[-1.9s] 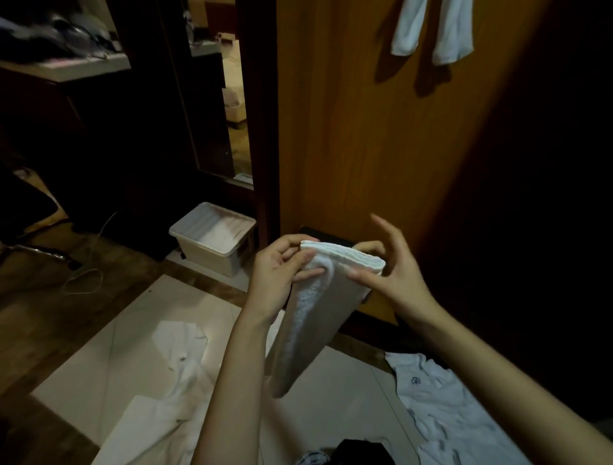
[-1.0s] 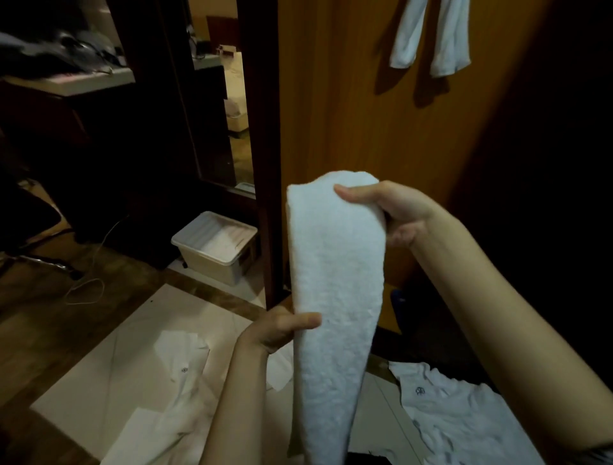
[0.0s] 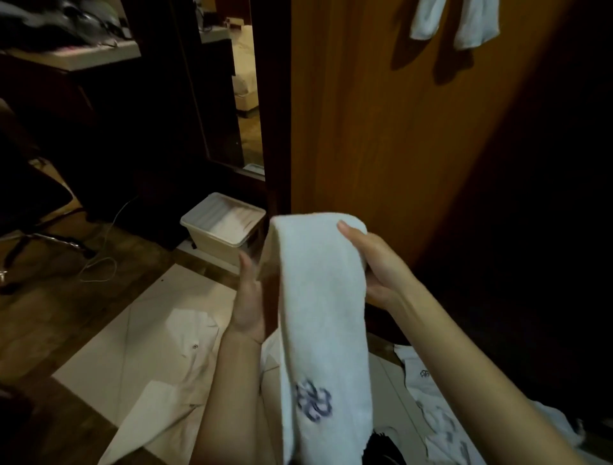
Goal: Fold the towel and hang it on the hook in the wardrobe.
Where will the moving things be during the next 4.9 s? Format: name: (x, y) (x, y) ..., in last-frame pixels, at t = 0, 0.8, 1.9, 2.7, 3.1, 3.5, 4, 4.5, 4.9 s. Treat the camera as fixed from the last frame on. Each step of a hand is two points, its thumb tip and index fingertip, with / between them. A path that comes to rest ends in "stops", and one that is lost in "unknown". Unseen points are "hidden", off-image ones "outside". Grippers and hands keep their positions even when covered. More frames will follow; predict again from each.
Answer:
long white towel with purple flower: (324, 307) (335, 288) (317, 313) (314, 318) (330, 323) (332, 327) (333, 315) (319, 316) (311, 302)
left hand: (252, 238)/(302, 243) (299, 246)/(317, 251) (324, 250)/(323, 233) (331, 242)/(328, 247) (338, 254)/(349, 247) (324, 240)/(335, 243) (325, 219)/(350, 242) (331, 248)/(333, 228) (305, 230)/(311, 220)
right hand: (331, 225)/(320, 229) (355, 281)/(357, 232) (349, 251)/(341, 214) (325, 240)/(332, 236) (336, 241)/(330, 225) (344, 265)/(344, 257) (338, 229)/(339, 220) (340, 280)/(375, 263) (332, 244)/(328, 231)

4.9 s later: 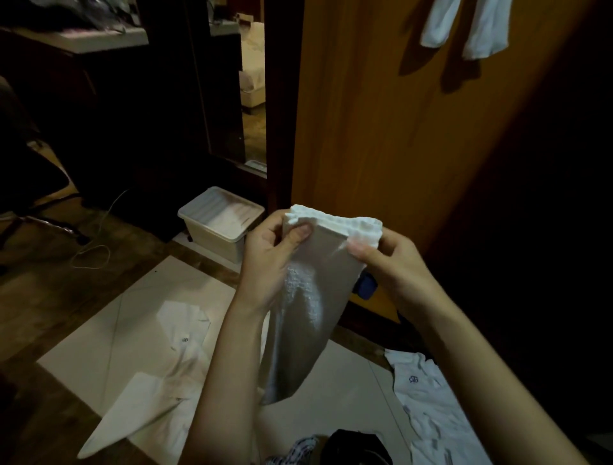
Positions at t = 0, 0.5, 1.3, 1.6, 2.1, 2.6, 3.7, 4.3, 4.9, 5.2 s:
long white towel with purple flower: (311, 297) (314, 302) (316, 307) (314, 315) (320, 313) (322, 290) (367, 210) (358, 256) (324, 243) (319, 235)
left hand: (310, 225)/(315, 215) (324, 235)/(326, 218) (328, 236)/(328, 213) (333, 249)/(339, 227) (342, 234)/(346, 211) (355, 228)/(348, 188) (357, 283)/(365, 258) (363, 265)/(369, 251) (332, 206)/(309, 200) (321, 197)/(299, 194)
right hand: (336, 241)/(332, 228) (340, 239)/(345, 232) (330, 254)/(325, 220) (331, 259)/(339, 242) (329, 222)/(339, 213) (339, 257)/(332, 237) (388, 142)/(380, 135) (382, 156)/(379, 168) (322, 285)/(323, 275) (328, 298)/(314, 285)

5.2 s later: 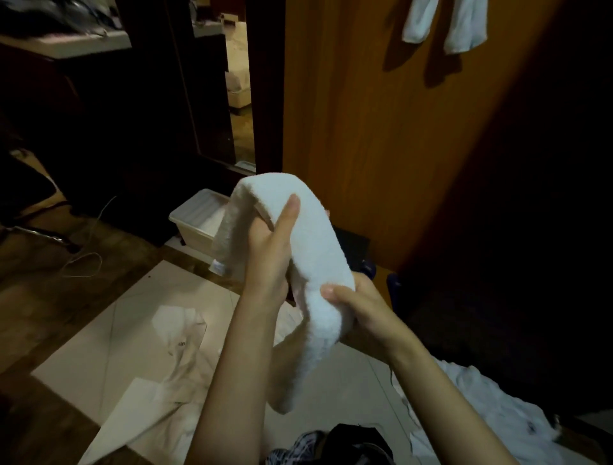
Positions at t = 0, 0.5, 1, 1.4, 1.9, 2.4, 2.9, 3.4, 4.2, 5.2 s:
long white towel with purple flower: (305, 230) (299, 214) (284, 203) (253, 204) (244, 209) (242, 217) (264, 229) (261, 267) (312, 277) (285, 260)
left hand: (303, 193)/(284, 192) (317, 214)/(327, 199) (332, 208)/(327, 182) (280, 205)/(273, 198) (272, 193)/(241, 197) (273, 210)/(277, 197) (284, 226)/(302, 195) (230, 227)/(246, 224) (316, 256)/(329, 260) (276, 234)/(284, 230)
right hand: (316, 291)/(302, 280) (324, 269)/(308, 249) (312, 277)/(334, 237) (325, 276)/(319, 268) (312, 310)/(308, 283) (280, 323)/(305, 275) (272, 332)/(285, 282) (294, 339)/(288, 321) (304, 314)/(301, 304) (307, 327)/(301, 286)

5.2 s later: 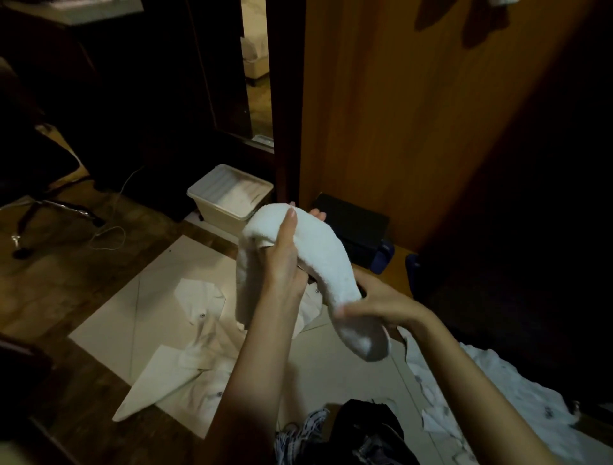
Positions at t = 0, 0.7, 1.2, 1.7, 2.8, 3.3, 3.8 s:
long white towel with purple flower: (306, 240) (406, 149) outside outside outside outside outside
left hand: (298, 212)/(305, 207) (339, 154)/(334, 178) outside outside outside unknown
right hand: (329, 309)/(322, 267) (385, 172)/(381, 181) (525, 4)/(545, 13) outside outside outside outside

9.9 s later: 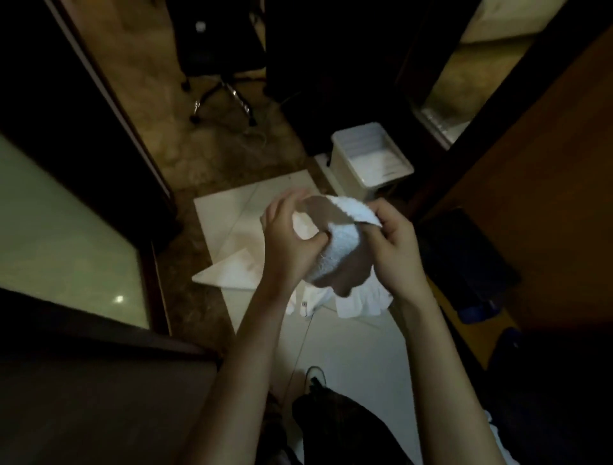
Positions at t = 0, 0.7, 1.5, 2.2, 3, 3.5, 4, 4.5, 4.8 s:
small white towel with blue flower: (333, 242) (486, 341) (432, 335) (429, 261) (397, 295) (397, 313) (378, 316) (352, 301) (328, 284)
left hand: (327, 232)/(316, 192) (457, 296)/(448, 302) (396, 262)/(387, 259) (438, 240)/(455, 227) (424, 228)/(426, 221) (435, 249)/(456, 245) (408, 265)/(426, 264) (360, 260)/(375, 264) (340, 256)/(352, 257)
right hand: (355, 220)/(344, 220) outside outside/(584, 338) (459, 253)/(466, 243) (477, 249)/(493, 234) (430, 257)/(439, 238) (413, 286)/(442, 283) (415, 293)/(421, 287) (419, 288)/(427, 277)

